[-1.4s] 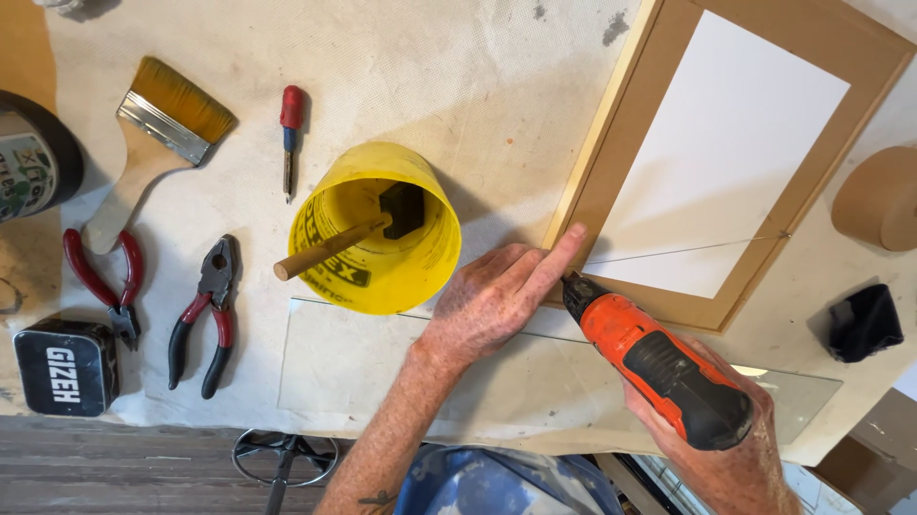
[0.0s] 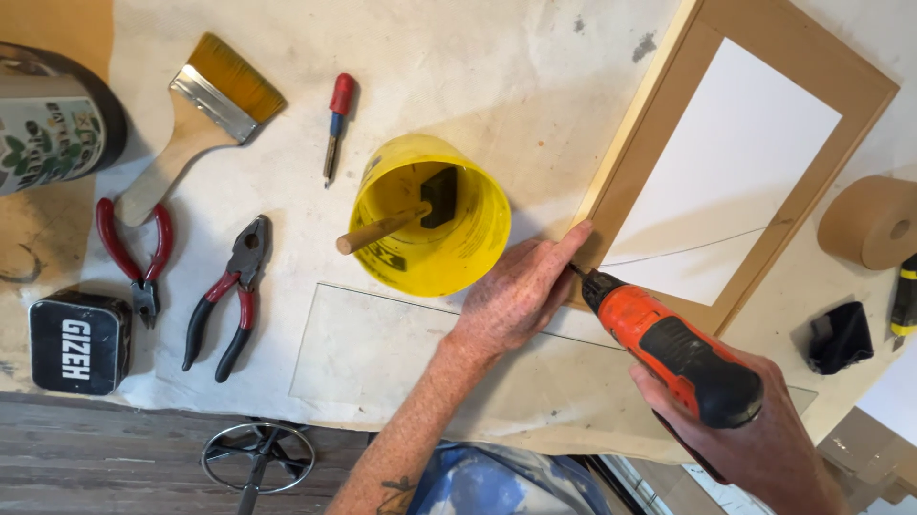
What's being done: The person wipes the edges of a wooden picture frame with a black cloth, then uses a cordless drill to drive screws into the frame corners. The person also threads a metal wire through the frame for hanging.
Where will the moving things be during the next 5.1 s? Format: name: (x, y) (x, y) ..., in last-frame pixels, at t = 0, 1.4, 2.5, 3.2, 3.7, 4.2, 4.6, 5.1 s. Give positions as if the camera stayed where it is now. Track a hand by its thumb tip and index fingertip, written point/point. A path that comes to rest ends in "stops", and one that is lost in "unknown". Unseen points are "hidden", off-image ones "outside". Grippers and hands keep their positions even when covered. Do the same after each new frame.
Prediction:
orange and black cordless drill: (673, 351) (691, 342) (709, 374) (884, 468) (845, 455) (854, 430) (885, 427) (801, 454)
thin metal hanging wire: (693, 249) (693, 249) (693, 249) (686, 235) (705, 250) (837, 291) (770, 293) (711, 295)
left hand: (569, 273)/(581, 229) (565, 264)/(554, 222) (576, 277)/(565, 222) (785, 155)/(789, 140) (783, 152)/(783, 152) (861, 231)/(870, 220) (867, 265)/(874, 252) (748, 309)/(756, 308)
right hand: (642, 381)/(682, 399) (661, 374)/(674, 367) (668, 403)/(667, 384) (840, 447)/(805, 433) (800, 446)/(792, 426) (815, 417)/(802, 399) (852, 410)/(827, 395) (779, 448)/(767, 426)

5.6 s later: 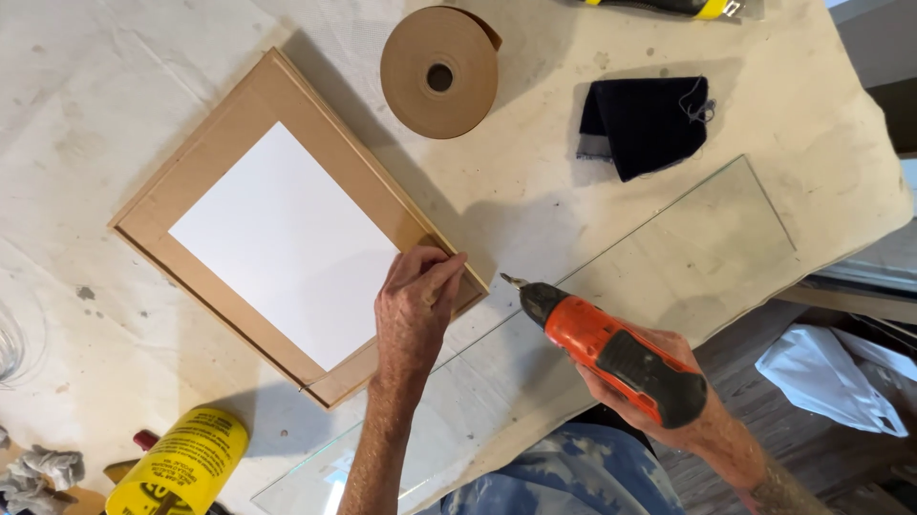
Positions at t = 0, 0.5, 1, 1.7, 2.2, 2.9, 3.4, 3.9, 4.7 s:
orange and black cordless drill: (613, 355) (585, 333) (587, 333) (559, 322) (570, 312) (548, 309) (530, 305) (524, 304) (546, 298)
thin metal hanging wire: (358, 351) (355, 349) (363, 345) (365, 342) (372, 343) (379, 340) (388, 334) stops
left hand: (457, 271)/(465, 262) (452, 275)/(454, 268) (458, 270)/(463, 266) (452, 270)/(450, 270) (451, 270)/(449, 272) (457, 270)/(455, 274) (461, 269)/(460, 273) (467, 272)/(461, 274) (450, 283)/(453, 275)
right hand: (579, 376)/(579, 364) (561, 363)/(551, 340) (564, 357)/(556, 338) (541, 350)/(553, 349) (563, 357)/(559, 352) (535, 346)/(559, 346) (521, 343)/(541, 338) (515, 347)/(527, 336) (530, 338)/(536, 326)

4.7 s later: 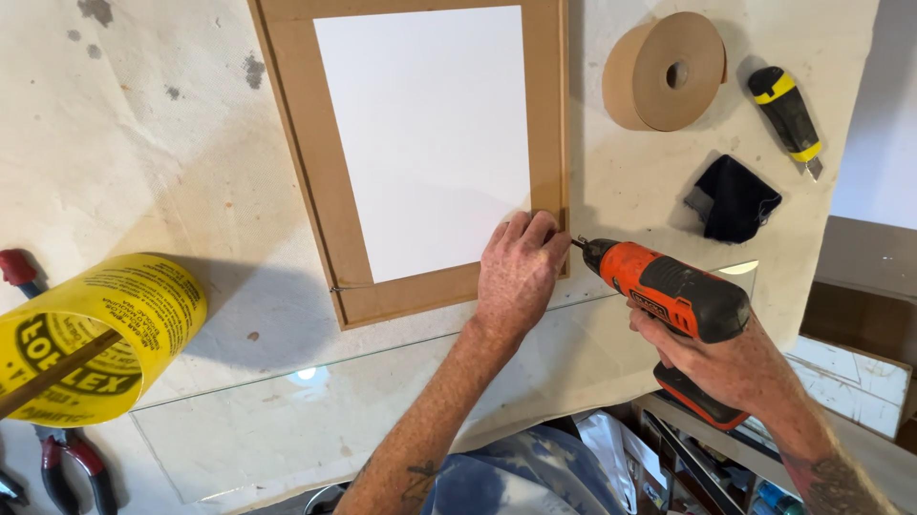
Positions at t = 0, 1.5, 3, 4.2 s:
left hand: (537, 248)/(556, 241) (558, 241)/(549, 247) (551, 245)/(545, 248) (554, 248)/(546, 253)
right hand: (637, 322)/(634, 314) (652, 319)/(689, 323) (657, 319)/(684, 313) (658, 316)/(655, 287)

